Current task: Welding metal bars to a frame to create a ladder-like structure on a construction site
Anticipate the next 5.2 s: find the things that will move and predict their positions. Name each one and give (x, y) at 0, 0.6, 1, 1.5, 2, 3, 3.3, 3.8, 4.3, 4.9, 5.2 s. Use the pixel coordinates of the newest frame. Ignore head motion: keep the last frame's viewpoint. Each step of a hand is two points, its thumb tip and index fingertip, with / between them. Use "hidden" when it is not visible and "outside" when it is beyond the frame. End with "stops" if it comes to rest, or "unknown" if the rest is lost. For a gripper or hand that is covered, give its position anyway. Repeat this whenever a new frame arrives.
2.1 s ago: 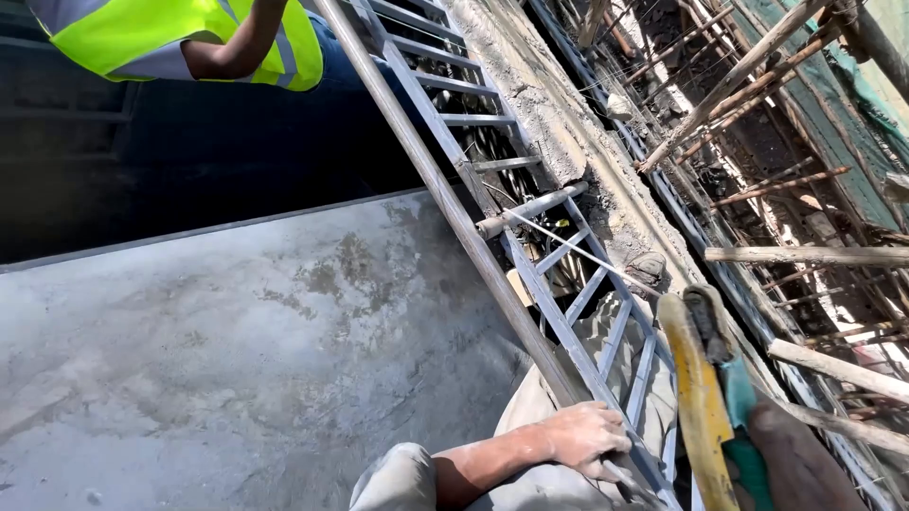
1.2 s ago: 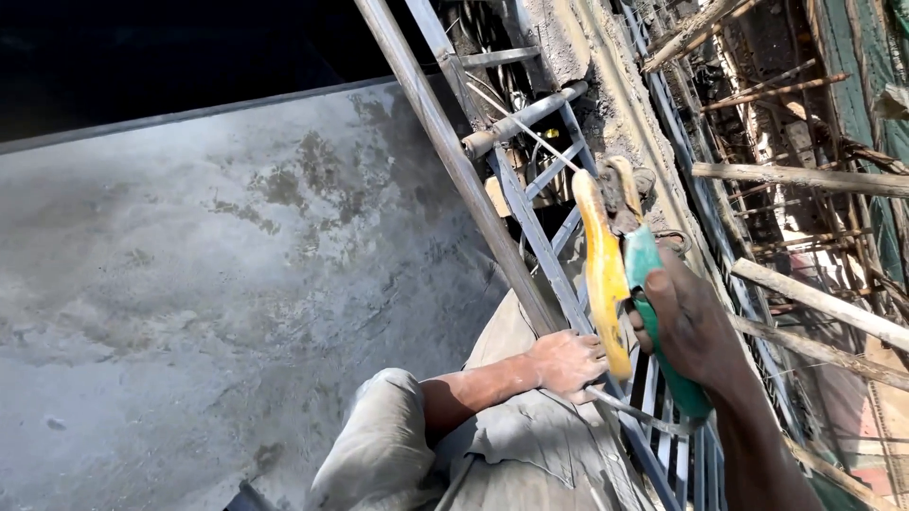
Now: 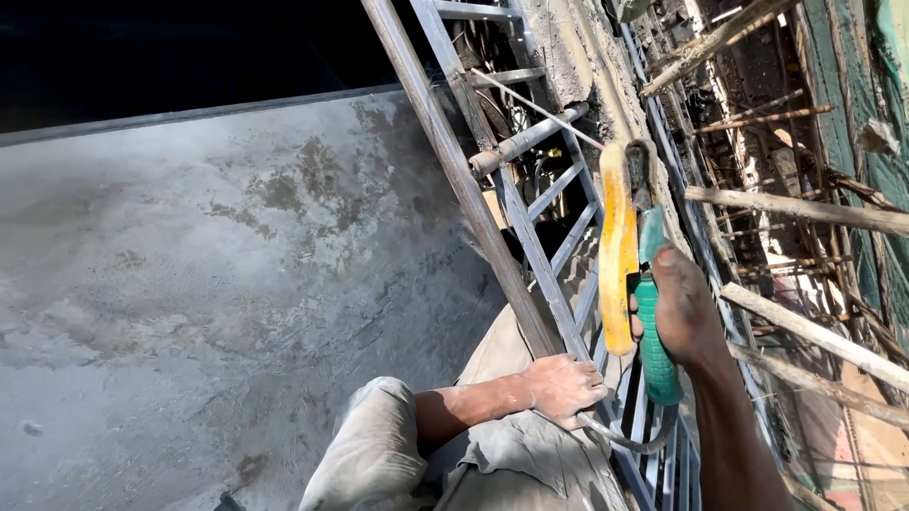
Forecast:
yellow and green welding electrode holder with rod: (635, 258) (618, 259) (609, 257) (612, 260) (608, 258) (610, 258) (607, 261) (609, 257) stops
right hand: (670, 247)/(663, 285) (649, 247)/(644, 233) (633, 242)/(612, 241) (635, 247)/(612, 269) (640, 240)/(602, 267) (636, 243)/(608, 271) (631, 244)/(608, 275) (633, 244)/(607, 224) (638, 245)/(609, 269) stops

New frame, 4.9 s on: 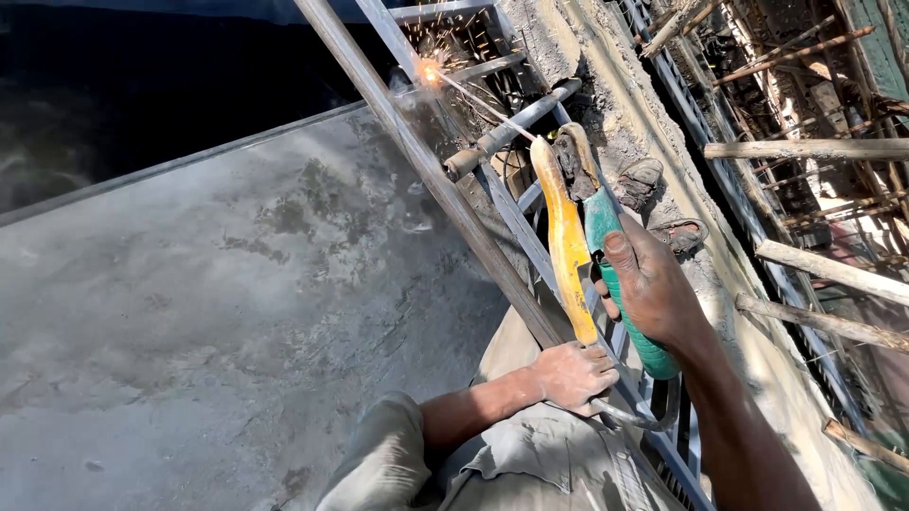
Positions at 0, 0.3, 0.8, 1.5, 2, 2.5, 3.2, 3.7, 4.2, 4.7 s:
yellow and green welding electrode holder with rod: (589, 244) (591, 243) (584, 244) (585, 246) (594, 247) (589, 242) (587, 238) (667, 292) (730, 362) (721, 365)
right hand: (612, 225)/(589, 253) (611, 224)/(587, 248) (606, 229)/(582, 242) (609, 232)/(586, 222) (621, 231)/(593, 246) (613, 228)/(600, 259) (617, 230)/(598, 257) (709, 305)/(693, 330) (773, 354)/(715, 352) (761, 360)/(718, 360)

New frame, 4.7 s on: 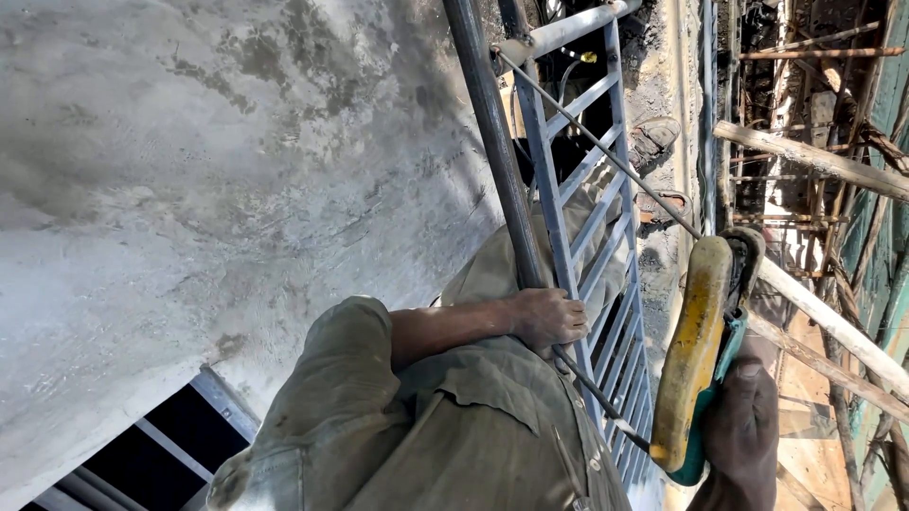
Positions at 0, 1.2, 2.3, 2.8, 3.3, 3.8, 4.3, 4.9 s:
yellow and green welding electrode holder with rod: (709, 355) (696, 362) (686, 352) (688, 350) (677, 357) stops
right hand: (753, 362)/(704, 348) (748, 365)/(684, 340) (734, 353)/(690, 319) (741, 356)/(681, 330) (731, 360)/(695, 313) (736, 359)/(689, 319) (727, 356)/(662, 346) (727, 350)/(669, 339)

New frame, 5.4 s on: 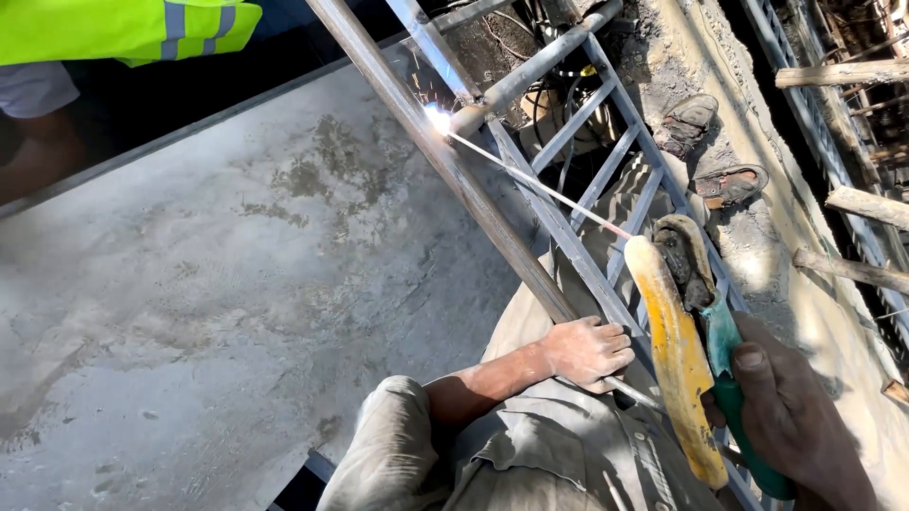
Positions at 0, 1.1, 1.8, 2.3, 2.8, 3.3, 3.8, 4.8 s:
yellow and green welding electrode holder with rod: (699, 352) (698, 342) (721, 366) (706, 362) (614, 405) (773, 370) (684, 364) (685, 372)
right hand: (746, 343)/(690, 345) (744, 331)/(697, 344) (766, 355)/(734, 324) (753, 347)/(713, 336) (627, 429)/(633, 370) (837, 374)/(764, 375) (732, 368)/(677, 363) (732, 379)/(692, 341)

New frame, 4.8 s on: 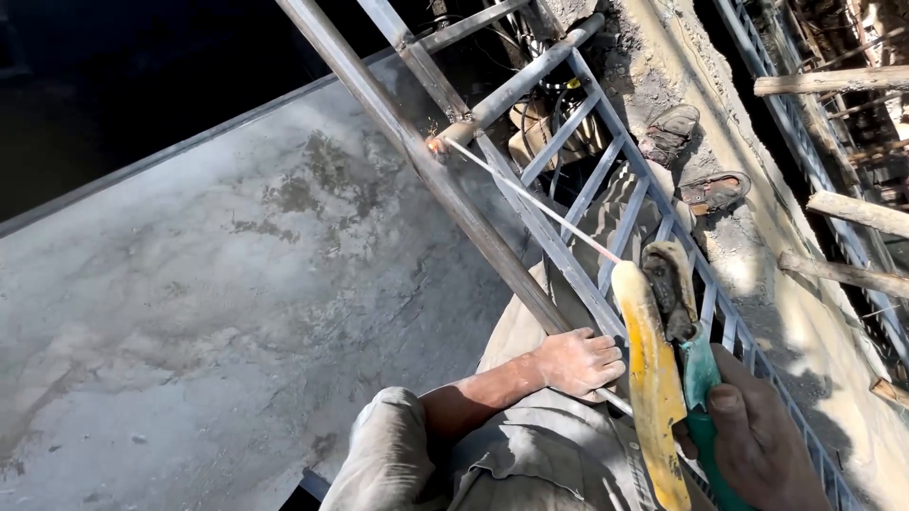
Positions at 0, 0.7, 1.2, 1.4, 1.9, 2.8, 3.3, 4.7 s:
yellow and green welding electrode holder with rod: (675, 378) (660, 382) (665, 381) (661, 391) (653, 389) (652, 366) (672, 379) (662, 390)
right hand: (719, 383)/(680, 346) (705, 391)/(667, 364) (712, 392)/(705, 348) (705, 402)/(672, 379) (693, 397)/(652, 378) (694, 375)/(667, 371) (717, 388)/(673, 341) (706, 403)/(669, 394)

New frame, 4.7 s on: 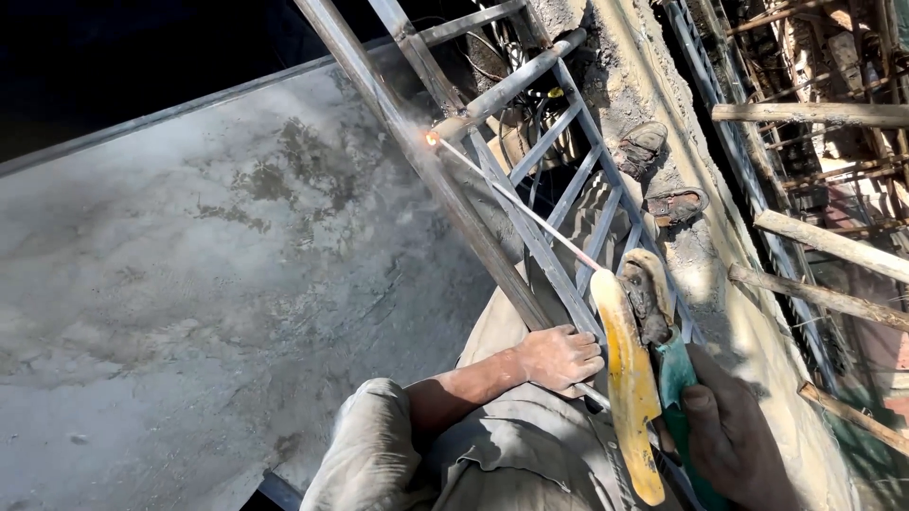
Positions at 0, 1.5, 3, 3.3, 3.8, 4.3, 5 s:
yellow and green welding electrode holder with rod: (652, 378) (704, 427) (617, 391) (616, 392) (627, 396) (621, 391) (627, 387)
right hand: (696, 387)/(657, 382) (755, 437)/(703, 438) (658, 395)/(608, 366) (660, 396)/(611, 367) (671, 402)/(623, 373) (664, 395)/(614, 386) (669, 386)/(614, 367)

